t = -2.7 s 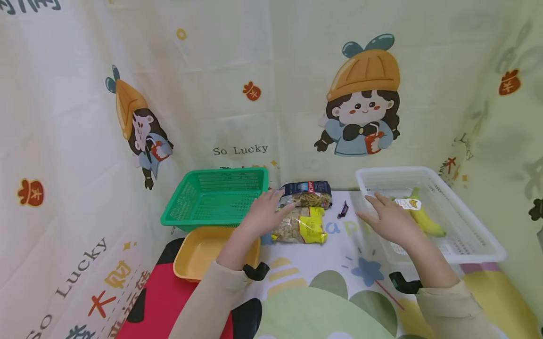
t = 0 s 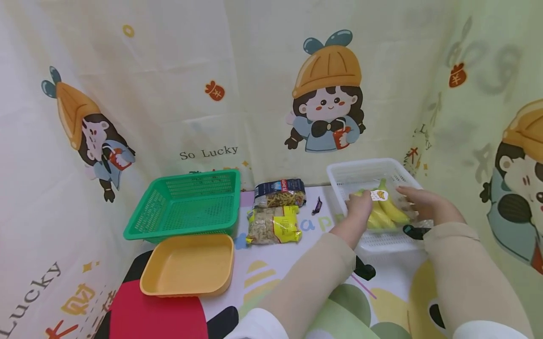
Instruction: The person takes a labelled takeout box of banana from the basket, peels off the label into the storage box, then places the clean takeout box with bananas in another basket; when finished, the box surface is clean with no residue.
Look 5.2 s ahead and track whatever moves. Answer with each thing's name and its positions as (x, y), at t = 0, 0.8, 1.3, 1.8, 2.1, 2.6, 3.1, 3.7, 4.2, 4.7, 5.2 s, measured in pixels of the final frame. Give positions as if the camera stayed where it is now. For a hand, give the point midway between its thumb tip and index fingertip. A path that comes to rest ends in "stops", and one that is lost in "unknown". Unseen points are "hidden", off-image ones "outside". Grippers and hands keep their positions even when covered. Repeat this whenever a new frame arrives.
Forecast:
clear plastic box of bananas: (384, 208) (385, 201) (373, 183) (350, 181) (335, 180) (311, 187) (292, 192) (285, 195) (283, 203) stops
small white banana label sticker: (379, 195) (380, 187) (369, 171) (346, 169) (332, 170) (308, 176) (288, 181) (282, 184) (280, 192) stops
left hand: (362, 195) (367, 191) (352, 177) (325, 178) (311, 180) (287, 185) (266, 190) (246, 179) (245, 167) (254, 169) (253, 173)
right hand: (400, 188) (404, 181) (396, 165) (373, 163) (358, 163) (334, 171) (316, 176) (310, 178) (308, 183) (306, 185) (309, 181)

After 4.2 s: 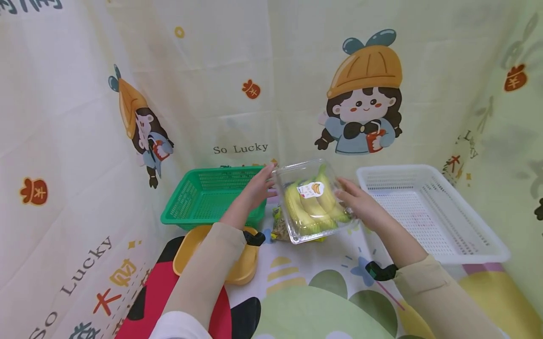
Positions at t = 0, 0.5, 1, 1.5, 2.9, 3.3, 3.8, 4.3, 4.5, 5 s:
clear plastic box of bananas: (312, 202) (312, 204) (311, 205) (305, 200) (309, 202) (310, 208) (308, 212) (310, 231) (312, 240) (315, 250)
small white banana label sticker: (311, 190) (310, 192) (308, 191) (299, 187) (309, 192) (308, 199) (307, 203) (309, 223) (312, 232) (315, 241)
left hand: (276, 164) (284, 167) (283, 170) (268, 175) (266, 183) (272, 180) (272, 184) (274, 204) (277, 212) (280, 222)
right hand: (338, 184) (336, 185) (339, 182) (346, 184) (347, 182) (343, 183) (340, 185) (339, 202) (340, 210) (340, 220)

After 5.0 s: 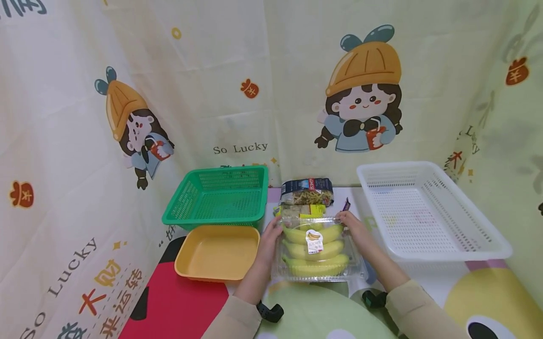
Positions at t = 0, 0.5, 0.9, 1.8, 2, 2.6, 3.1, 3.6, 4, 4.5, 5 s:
right hand: (340, 219) (340, 220) (337, 218) (322, 235) (320, 245) (324, 255) (324, 258) (322, 261) (323, 263) (320, 254) (320, 259)

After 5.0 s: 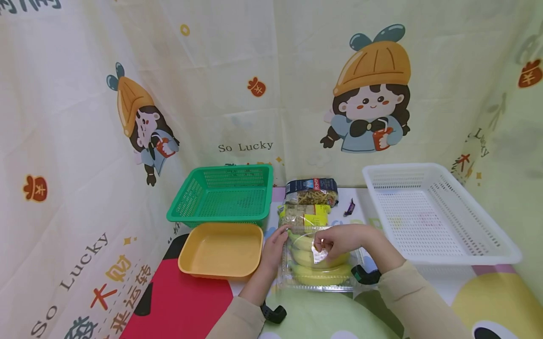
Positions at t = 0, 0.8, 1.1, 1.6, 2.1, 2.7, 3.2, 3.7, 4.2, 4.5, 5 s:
small white banana label sticker: (319, 251) (319, 244) (320, 230) (317, 225) (318, 222) stops
orange plastic tray: (221, 250) (221, 250) (221, 250) (221, 250) (221, 250) (221, 250) (221, 250) (221, 251) (222, 251) (227, 250) (237, 252)
left hand: (289, 230) (289, 231) (290, 231) (288, 226) (274, 224) (197, 218) (174, 234) (189, 235) (191, 235) (195, 236) (203, 238)
right hand: (325, 260) (325, 243) (326, 229) (320, 226) (319, 225) (319, 227) (326, 216) stops

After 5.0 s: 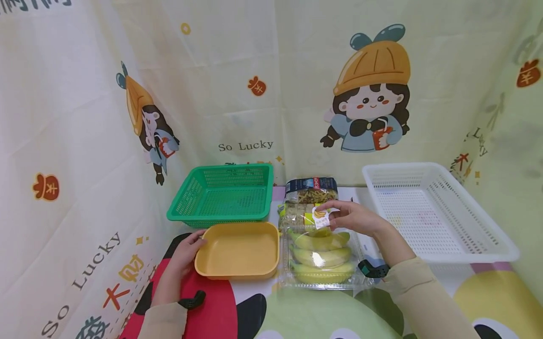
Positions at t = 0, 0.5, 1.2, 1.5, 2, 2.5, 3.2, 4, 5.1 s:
small white banana label sticker: (321, 218) (326, 215) (307, 212) (288, 215) (257, 223) (232, 235) (235, 250) stops
right hand: (324, 218) (327, 211) (308, 212) (288, 215) (255, 222) (230, 237) (232, 251) (244, 251) (306, 223)

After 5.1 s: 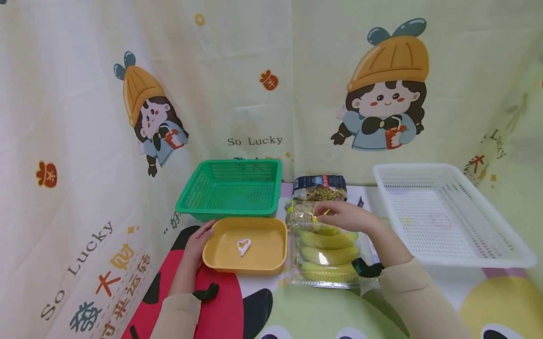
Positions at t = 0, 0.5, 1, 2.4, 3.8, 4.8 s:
clear plastic box of bananas: (329, 254) (329, 254) (329, 254) (329, 255) (314, 225) (278, 196)
small white banana label sticker: (244, 247) (234, 247) stops
orange plastic tray: (245, 246) (234, 245) stops
left hand: (213, 226) (202, 226) (196, 222) (291, 229) (276, 199) (241, 177)
right hand: (317, 220) (351, 221) (357, 224) (355, 227) (340, 194) (310, 177)

